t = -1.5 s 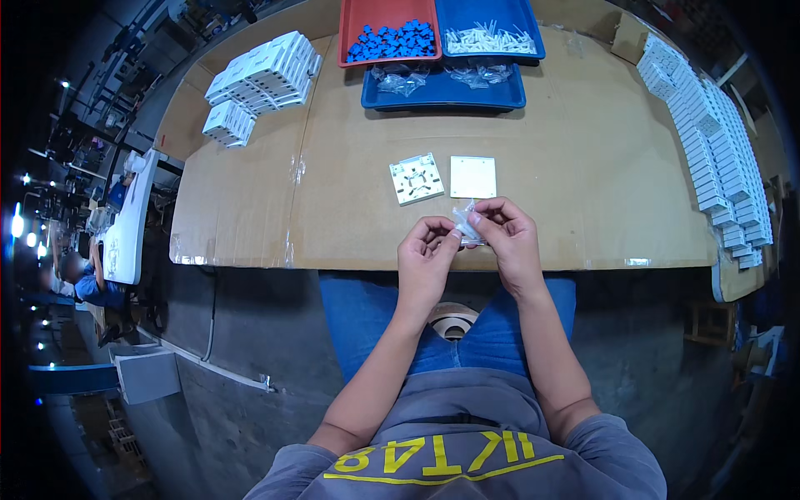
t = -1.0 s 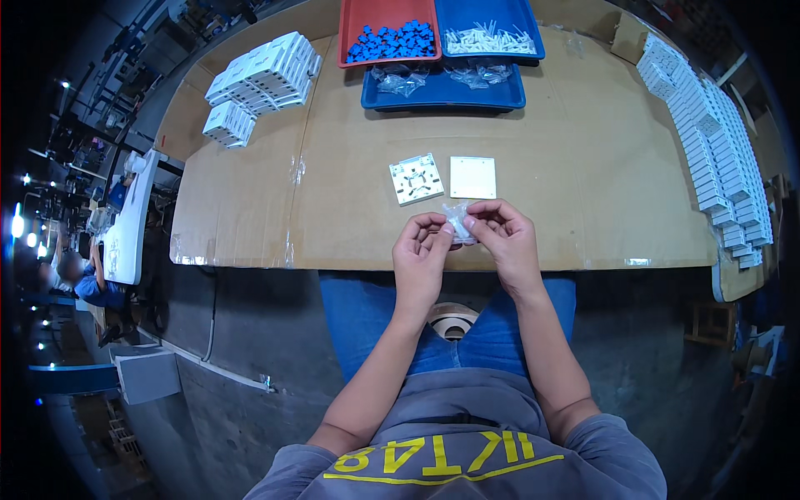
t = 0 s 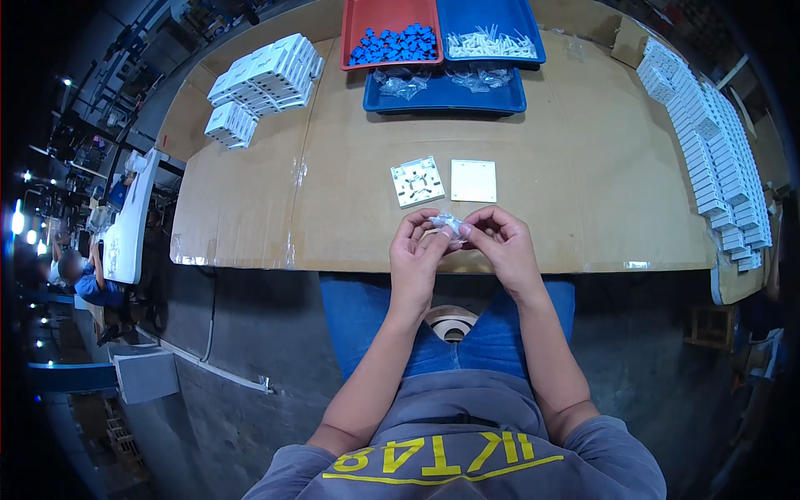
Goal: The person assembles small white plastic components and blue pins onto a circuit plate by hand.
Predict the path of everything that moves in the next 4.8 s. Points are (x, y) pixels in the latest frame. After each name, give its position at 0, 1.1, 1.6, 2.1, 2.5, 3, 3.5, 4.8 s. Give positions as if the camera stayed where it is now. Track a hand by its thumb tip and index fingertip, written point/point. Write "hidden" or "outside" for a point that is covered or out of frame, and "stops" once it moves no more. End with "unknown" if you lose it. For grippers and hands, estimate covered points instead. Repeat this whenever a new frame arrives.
small clear plastic bag of parts: (448, 226) (451, 235) (441, 227) (428, 193) (424, 177) (421, 182) stops
left hand: (441, 226)/(437, 215) (455, 240)/(452, 230) (436, 239)/(430, 209) (420, 206)/(420, 192) (423, 186)/(418, 173) (415, 185)/(414, 178) (413, 180)/(408, 174) (403, 189)/(401, 182)
right hand: (462, 233)/(463, 219) (473, 227)/(469, 222) (458, 228)/(452, 220) (444, 192)/(437, 181) (437, 171)/(432, 165) (435, 177)/(434, 174) (434, 180)/(439, 174) (439, 184)/(440, 179)

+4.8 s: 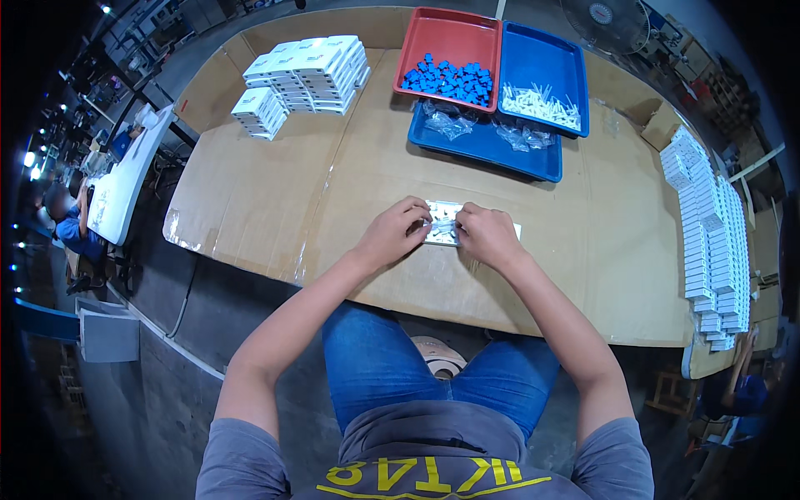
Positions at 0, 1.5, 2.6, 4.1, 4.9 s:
small blue plastic connector: hidden hidden hidden (511, 84) (463, 207)
left hand: (428, 231)/(428, 222) (434, 228)/(431, 215) (445, 254)/(434, 207) stops
right hand: (463, 232)/(464, 227) (466, 236)/(468, 233) (497, 89)/(496, 83) (511, 94)/(522, 78) (458, 215)/(455, 194)

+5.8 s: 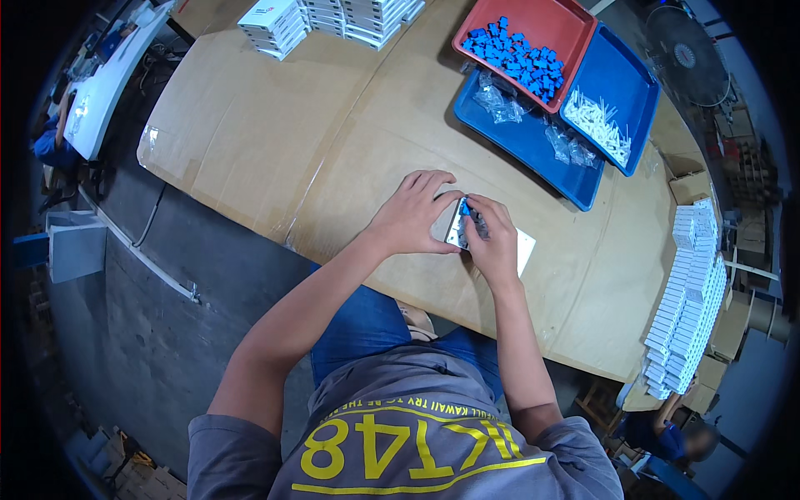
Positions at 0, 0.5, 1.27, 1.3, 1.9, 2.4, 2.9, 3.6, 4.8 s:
small clear plastic bag of parts: (469, 224) (469, 224) (469, 224) (469, 224) (469, 224) (469, 224) (469, 224) (469, 224) (418, 248)
white square plastic box base: (462, 225) (460, 222) (471, 223) (471, 223) (471, 222) (470, 221) (471, 223) (471, 219) (418, 250)
white square lid with logo: (522, 249) (522, 249) (522, 249) (522, 249) (518, 260) (514, 257) (510, 254) (526, 256) (498, 259)
small blue plastic connector: (465, 207) (462, 205) (469, 200) (469, 200) (469, 200) (469, 200) (469, 200) (469, 200) (436, 265)
left hand: (454, 248)/(461, 194) (450, 243)/(459, 195) (447, 244)/(447, 192) (446, 245)/(443, 193) (472, 254)/(454, 216) (472, 254)/(457, 215) (473, 268)/(471, 232) (465, 265)/(471, 230) (400, 230)/(425, 217)
right hand: (471, 220)/(472, 203) (453, 237)/(466, 207) (502, 243)/(506, 220) (509, 250)/(514, 227) (504, 276)/(515, 251) (502, 278)/(516, 250) (501, 270)/(513, 247) (475, 251)/(478, 235) (495, 281)/(507, 261)

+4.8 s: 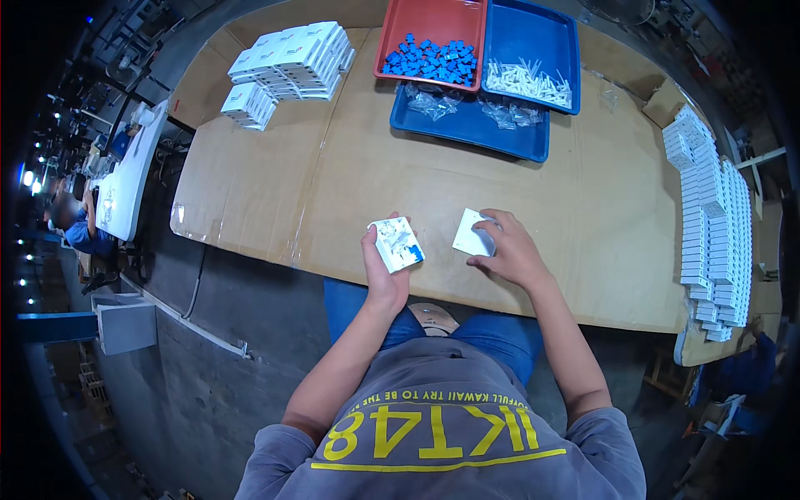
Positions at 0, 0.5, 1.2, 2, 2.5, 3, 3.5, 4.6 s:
small clear plastic bag of parts: (395, 241) (411, 247) (427, 253) (466, 254) (475, 245) (477, 239) (486, 229) (477, 216)
white square plastic box base: (396, 244) (412, 249) (428, 257) (467, 259) (478, 248) (481, 241) (489, 231) (481, 216)
white square lid with logo: (474, 234) (492, 223) (566, 179) (494, 226) (479, 223) (481, 219) (489, 207) (478, 195)
small blue plastic connector: (415, 252) (433, 259) (449, 268) (487, 275) (500, 264) (499, 256) (508, 245) (501, 229)
left hand: (370, 227)/(396, 215) (380, 228)/(424, 221) (402, 234)/(449, 235) (439, 226)/(485, 234) (450, 219)/(492, 222) (455, 213)/(496, 216) (470, 202)/(504, 206) (459, 188)/(493, 191)
right hand: (476, 253)/(482, 233) (510, 213)/(509, 210) (604, 181)/(561, 152) (510, 215)/(481, 201) (491, 234)/(473, 216) (489, 227)/(472, 214) (490, 206)/(473, 203) (481, 194)/(465, 187)

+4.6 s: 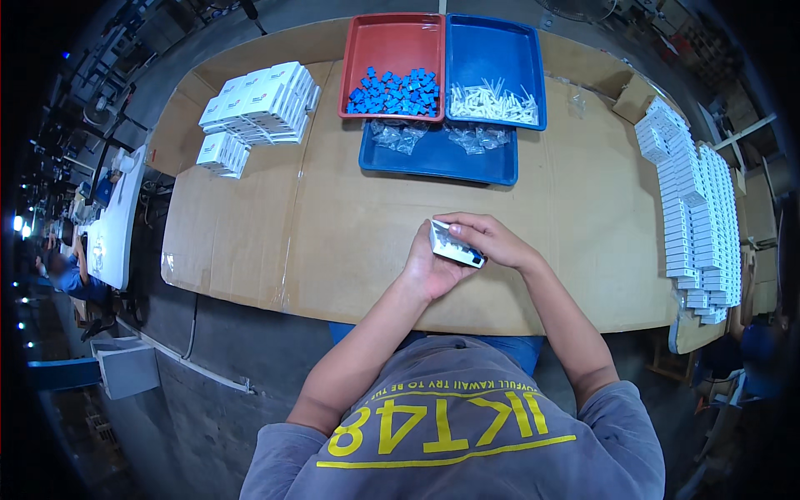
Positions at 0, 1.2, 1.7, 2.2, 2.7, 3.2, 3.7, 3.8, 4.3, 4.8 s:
white square plastic box base: (455, 246) (456, 288) (468, 274) (463, 282) (442, 260) (472, 270) (471, 275) (470, 278) (466, 277) (467, 299)
white square lid with logo: (449, 229) (469, 284) (469, 279) (459, 301) (439, 265) (461, 284) (470, 288) (468, 290) (466, 289) (468, 311)
left hand: (430, 222)/(464, 220) (429, 240)/(483, 235) (473, 273)/(481, 235) (463, 304)/(468, 268) (418, 259)/(421, 230) (469, 292)/(469, 252) (465, 296)/(468, 266) (464, 298)/(467, 268) (460, 296)/(464, 267) (460, 322)/(464, 289)
right hand: (451, 229)/(436, 222) (459, 334)/(444, 267) (477, 298)/(496, 207) (485, 296)/(480, 269) (461, 290)/(465, 264) (472, 286)/(478, 255) (477, 300)/(478, 266) (476, 302)/(478, 268) (472, 300)/(474, 265) (471, 322)/(475, 288)

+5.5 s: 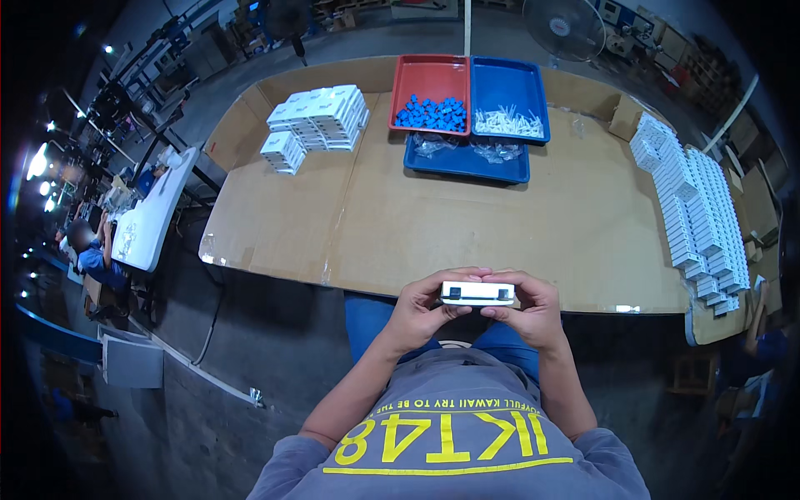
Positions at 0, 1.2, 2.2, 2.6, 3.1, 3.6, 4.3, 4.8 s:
white square plastic box base: (478, 291) (469, 272) (466, 251) (470, 243) (472, 237) (472, 234) (461, 242) (463, 242)
white square lid with logo: (478, 302) (467, 282) (466, 260) (469, 252) (471, 246) (469, 243) (460, 251) (462, 251)
left hand: (470, 312)/(475, 282) (465, 289)/(466, 263) (461, 263)/(462, 242) (465, 254)/(467, 231) (467, 245)/(466, 227) (470, 247)/(467, 220) (460, 256)/(458, 231) (461, 257)/(459, 232)
right hand: (482, 314)/(485, 282) (476, 291)/(477, 266) (470, 271)/(473, 244) (473, 261)/(478, 237) (475, 256)/(479, 230) (477, 254)/(480, 231) (467, 260)/(470, 235) (468, 264)/(472, 236)

